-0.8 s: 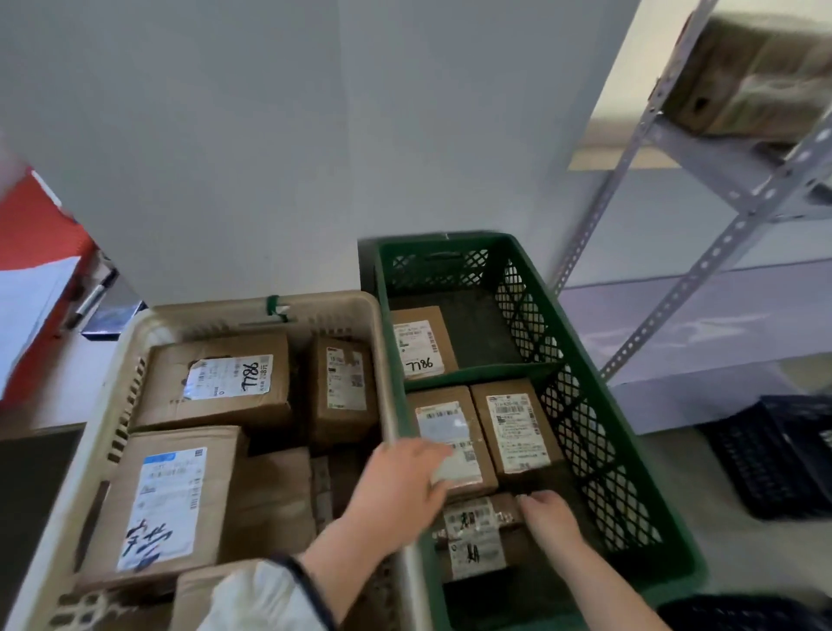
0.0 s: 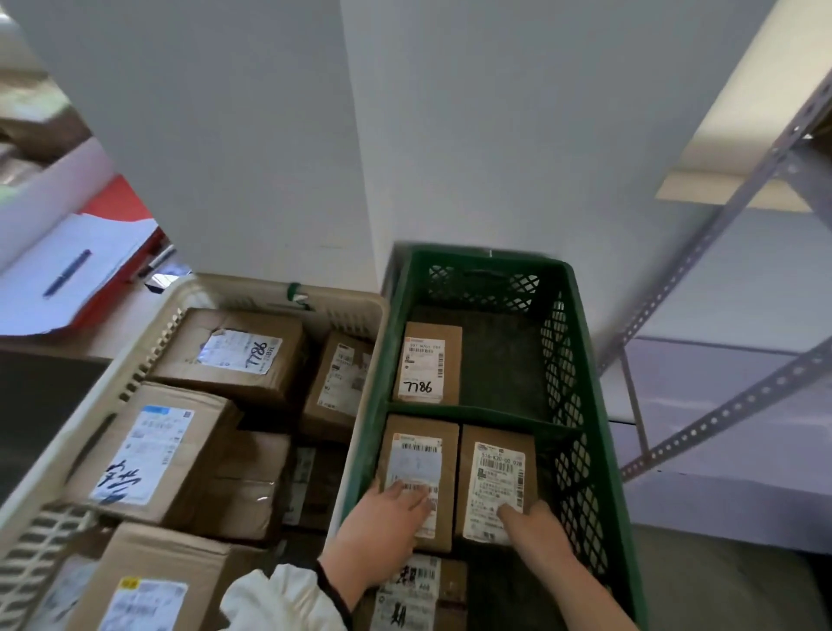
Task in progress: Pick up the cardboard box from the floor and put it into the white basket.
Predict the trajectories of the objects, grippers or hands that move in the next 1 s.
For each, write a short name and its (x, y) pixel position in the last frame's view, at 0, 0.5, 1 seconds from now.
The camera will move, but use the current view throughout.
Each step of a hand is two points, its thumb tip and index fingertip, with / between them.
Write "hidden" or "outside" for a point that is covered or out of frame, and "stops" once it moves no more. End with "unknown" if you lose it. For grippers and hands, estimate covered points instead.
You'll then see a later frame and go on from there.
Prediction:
large cardboard box with yellow-marked white label: (159, 588) (159, 588) outside
left hand: (412, 527)/(433, 489) (235, 471)/(244, 456) (102, 603)/(104, 578)
right hand: (500, 511)/(513, 511) (492, 509)/(495, 477) outside

